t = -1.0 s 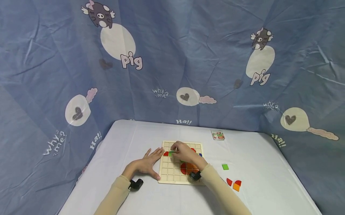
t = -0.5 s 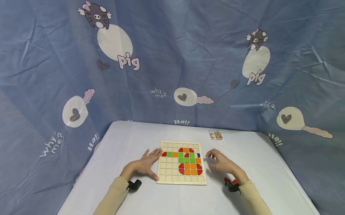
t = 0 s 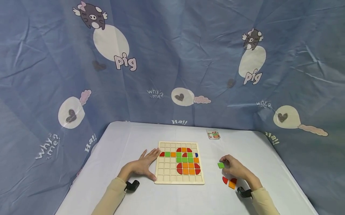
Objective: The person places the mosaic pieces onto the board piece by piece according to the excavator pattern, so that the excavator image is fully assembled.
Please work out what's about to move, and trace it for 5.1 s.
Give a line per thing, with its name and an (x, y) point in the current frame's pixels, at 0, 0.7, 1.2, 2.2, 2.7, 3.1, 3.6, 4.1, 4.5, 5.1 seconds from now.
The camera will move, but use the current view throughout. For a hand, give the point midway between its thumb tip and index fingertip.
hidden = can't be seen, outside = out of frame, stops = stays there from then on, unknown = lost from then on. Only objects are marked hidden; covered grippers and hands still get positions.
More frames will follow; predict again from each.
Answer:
green square tile: (221, 165) (218, 164) (196, 158) (161, 158) stops
right hand: (218, 166) (216, 165) (193, 159) (159, 159) (159, 160) (166, 159) (200, 172) (227, 188) stops

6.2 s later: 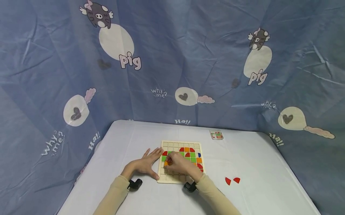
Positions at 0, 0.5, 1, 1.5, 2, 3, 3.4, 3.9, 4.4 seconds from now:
red quarter-circle tile: (228, 181) (228, 181) (228, 181) (228, 181) (228, 180) (197, 170) (170, 169) (163, 170) (163, 169)
right hand: (163, 165) (159, 164) (163, 163) (200, 169) (224, 182) (193, 171) (167, 170) (160, 170) (160, 171)

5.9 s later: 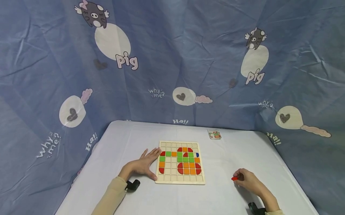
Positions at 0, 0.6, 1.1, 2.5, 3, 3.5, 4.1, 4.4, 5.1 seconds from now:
red quarter-circle tile: (235, 178) (234, 176) (232, 175) (199, 168) (171, 170) (167, 171) (166, 170) (165, 170) hidden
right hand: (231, 180) (230, 173) (230, 173) (195, 170) (167, 172) (163, 171) (160, 170) (157, 171) unknown

